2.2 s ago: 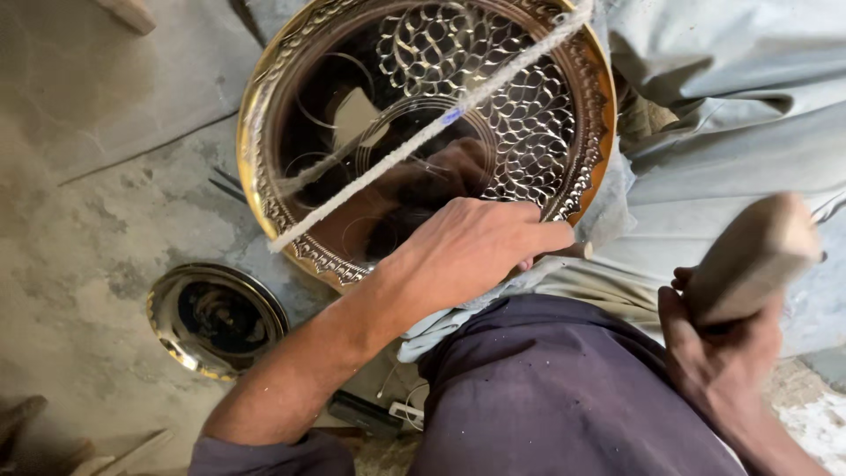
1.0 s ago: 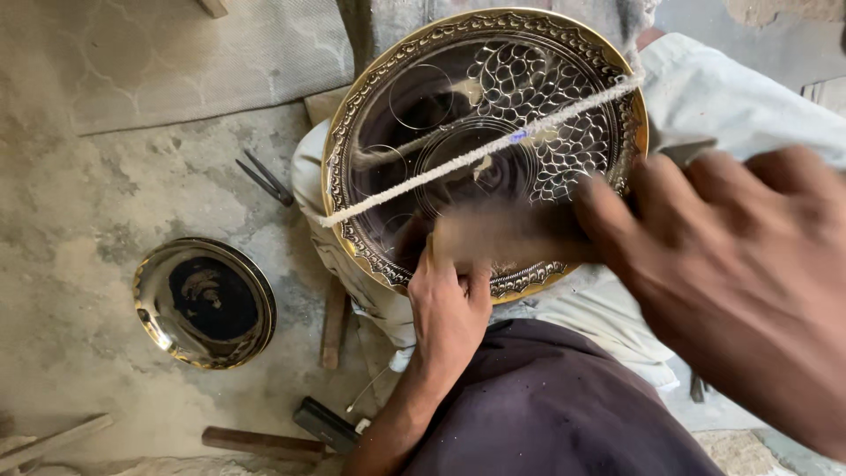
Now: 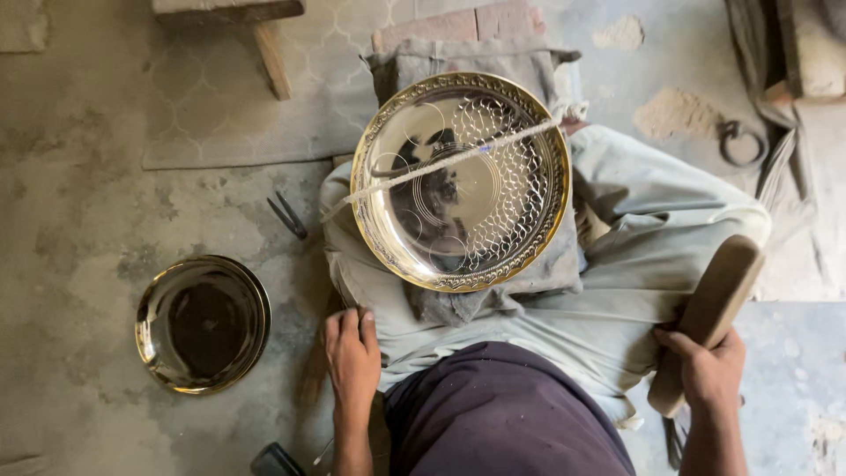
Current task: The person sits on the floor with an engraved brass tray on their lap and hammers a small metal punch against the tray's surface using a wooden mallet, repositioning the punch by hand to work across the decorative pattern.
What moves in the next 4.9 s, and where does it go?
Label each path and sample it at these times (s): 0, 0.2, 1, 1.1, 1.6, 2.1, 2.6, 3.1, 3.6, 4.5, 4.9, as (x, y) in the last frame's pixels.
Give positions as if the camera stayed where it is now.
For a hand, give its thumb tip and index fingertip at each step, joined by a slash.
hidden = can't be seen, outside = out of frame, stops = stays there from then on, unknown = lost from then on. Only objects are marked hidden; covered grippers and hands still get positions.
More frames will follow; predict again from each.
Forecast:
wooden mallet: (707, 321) (704, 321) (690, 307) (691, 301) (689, 265) (615, 199) (551, 203) (540, 197) (546, 191) (621, 290) (600, 222)
small metal punch: hidden (364, 298) (353, 235) (339, 254) (401, 254) (463, 229) (450, 244) (442, 271) (452, 258) (524, 256) (466, 244)
left hand: (370, 312)/(360, 308) (372, 307)/(365, 302) (363, 239)/(355, 228) (354, 257)/(348, 250) (428, 263)/(410, 261) (477, 243)/(464, 221) (471, 250)/(455, 248) (465, 256)/(441, 255) (472, 252)/(453, 241) (499, 272)/(515, 256) (486, 254)/(472, 237)
right hand: (664, 327)/(681, 308) (658, 321)/(676, 302) (643, 312)/(658, 285) (645, 308)/(659, 283) (652, 278)/(667, 266) (629, 229)/(631, 179) (578, 202)/(546, 170) (552, 191)/(522, 161) (567, 186)/(539, 163) (641, 322)/(647, 279) (636, 251)/(630, 204)

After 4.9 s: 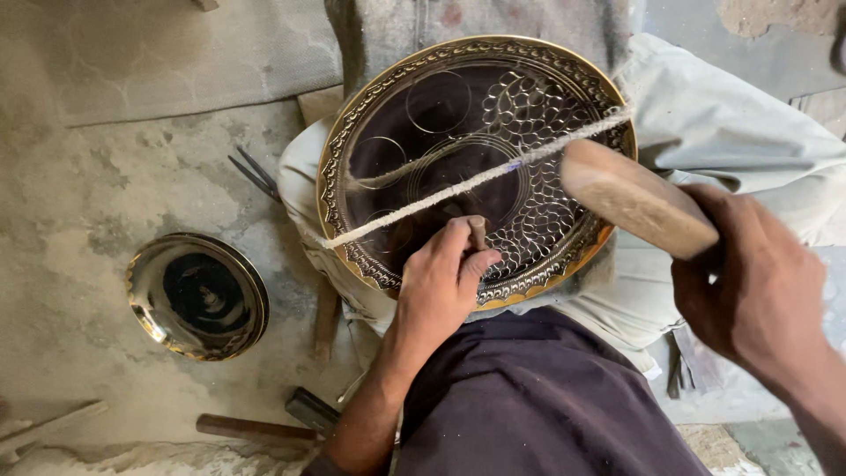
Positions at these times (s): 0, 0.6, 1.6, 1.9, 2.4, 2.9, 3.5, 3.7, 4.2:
wooden mallet: (650, 209) (565, 235) (561, 214) (588, 235) (542, 200) (488, 220) (583, 185) (454, 252) (554, 238)
left hand: (500, 248)/(483, 224) (473, 263)/(462, 249) (484, 251)/(462, 249) (463, 249)/(441, 243) (472, 251)/(447, 258) (468, 266)/(449, 267) (474, 271)/(462, 281) (483, 278)/(468, 279) (439, 269)/(404, 240)
right hand: (691, 250)/(698, 193) (626, 237)/(586, 174) (599, 225)/(571, 152) (669, 240)/(632, 172) (590, 203)/(554, 129) (516, 211)/(477, 158) (499, 217)/(492, 184) (477, 234)/(451, 182) (633, 227)/(584, 173)

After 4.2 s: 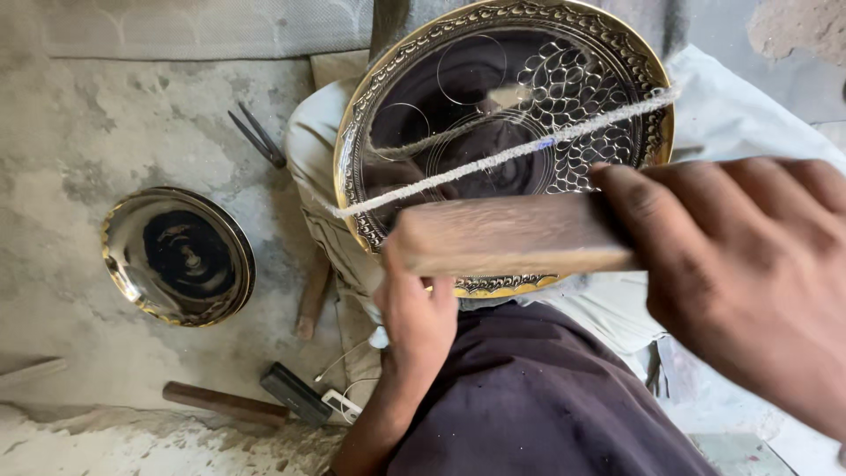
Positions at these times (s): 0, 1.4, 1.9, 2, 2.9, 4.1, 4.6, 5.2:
engraved brass tray: (502, 148) (502, 148) (502, 148) (502, 148) (508, 161) (556, 174) (533, 167) (531, 160)
wooden mallet: (582, 233) (598, 187) (635, 230) (653, 244) (619, 357) stops
small metal punch: hidden (471, 228) (508, 221) (489, 216) (300, 154) outside outside (393, 226)
left hand: (446, 255)/(414, 222) (496, 240)/(475, 227) (514, 248)/(505, 217) (495, 237)/(486, 206) (325, 164)/(306, 147) outside outside (424, 245)/(408, 220)
right hand: (661, 231)/(620, 170) (672, 212)/(640, 154) (702, 256)/(702, 201) (709, 275)/(712, 219) (590, 194)/(607, 180) (672, 151)/(656, 163) (653, 150)/(636, 162) (670, 247)/(668, 250)

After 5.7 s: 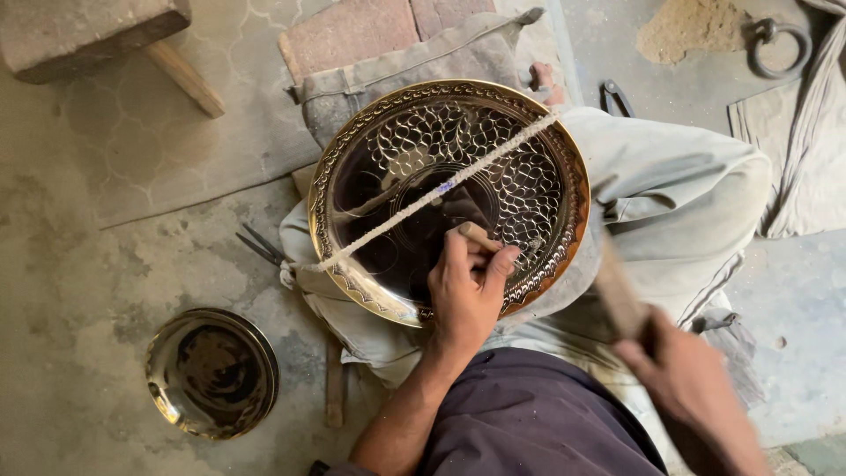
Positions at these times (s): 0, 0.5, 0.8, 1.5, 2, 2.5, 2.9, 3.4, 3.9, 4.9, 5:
wooden mallet: (627, 307) (558, 161) (629, 194) (703, 290) (757, 301) (740, 317) (685, 326) (684, 267) (663, 192) (733, 303) (749, 309)
small metal punch: (481, 239) (483, 246) (505, 248) (564, 268) (572, 276) (575, 266) (582, 290) (537, 256) (495, 248) (566, 267) (572, 270)
left hand: (515, 249)/(492, 242) (517, 255)/(495, 249) (528, 257)/(508, 246) (543, 272)/(572, 260) (534, 280)/(579, 266) (555, 277)/(584, 253) (546, 276)/(588, 280) (537, 278)/(543, 247) (522, 261)/(499, 256) (546, 279)/(568, 252) (549, 286)/(572, 260)
right hand: (621, 341)/(653, 306) (624, 197)/(606, 130) (681, 199)/(661, 162) (766, 329)/(763, 277) (703, 340)/(754, 314) (708, 354)/(752, 334) (705, 360)/(721, 323) (693, 305)/(715, 264) (703, 242)/(704, 173) (711, 332)/(738, 311) (707, 335)/(746, 300)

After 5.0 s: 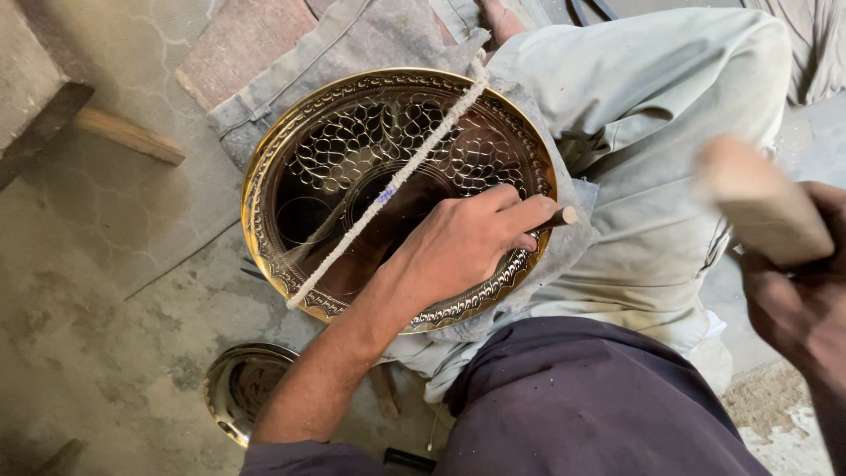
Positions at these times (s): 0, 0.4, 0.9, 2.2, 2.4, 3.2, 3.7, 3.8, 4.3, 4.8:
wooden mallet: (769, 209) (648, 211) (642, 144) (657, 160) (641, 129) (513, 151) (716, 86) (747, 118) (545, 147) (419, 170)
small metal punch: (555, 219) (529, 223) (476, 210) (420, 229) (409, 251) (441, 246) (507, 191) (513, 193) (455, 220) (415, 244)
left hand: (536, 243)/(552, 209) (517, 233)/(537, 207) (504, 224)/(480, 202) (452, 234)/(427, 218) (442, 239)/(417, 232) (466, 226)/(449, 215) (485, 212)/(496, 185) (483, 213)/(502, 185) (476, 222)/(457, 204) (441, 227)/(424, 234)
right hand: (731, 244)/(770, 191) (710, 230)/(703, 196) (735, 151)/(695, 92) (725, 167)/(711, 130) (725, 134)/(705, 89) (607, 113)/(529, 91) (673, 180)/(663, 179) (685, 179)/(700, 91) (642, 133)/(573, 95) (519, 146)/(411, 101)

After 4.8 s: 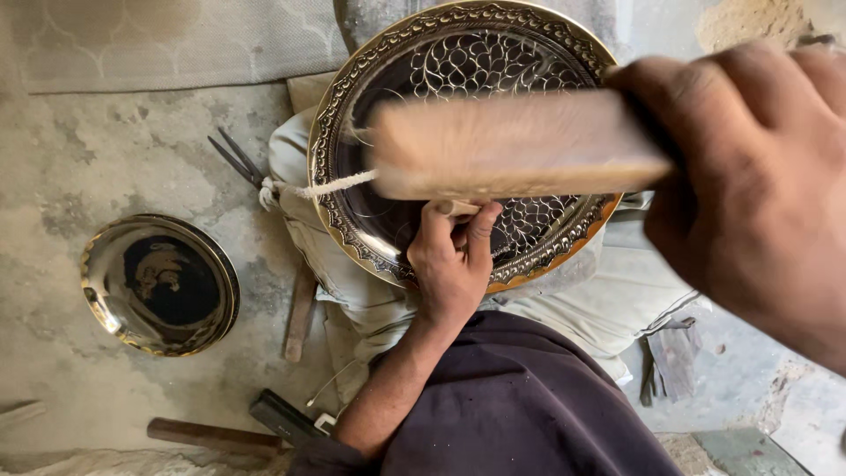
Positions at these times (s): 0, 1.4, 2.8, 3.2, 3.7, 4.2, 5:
wooden mallet: (568, 143) (777, 227) (570, 167) (526, 177) (643, 153) (677, 175) (522, 200)
small metal punch: (459, 209) (566, 192) (449, 221) (477, 203) (514, 179) (545, 186) hidden
left hand: (493, 206)/(472, 205) (537, 211)/(559, 182) (476, 209)/(448, 188) (478, 212)/(458, 205) (521, 200)/(514, 175) (506, 197)/(536, 179) (482, 224)/(471, 229)
right hand: (668, 171)/(632, 76) (681, 265)/(725, 223) (668, 180)/(618, 105) (591, 166)/(551, 105) (728, 197)/(713, 144) (735, 201)/(735, 162) (589, 186)/(538, 129)

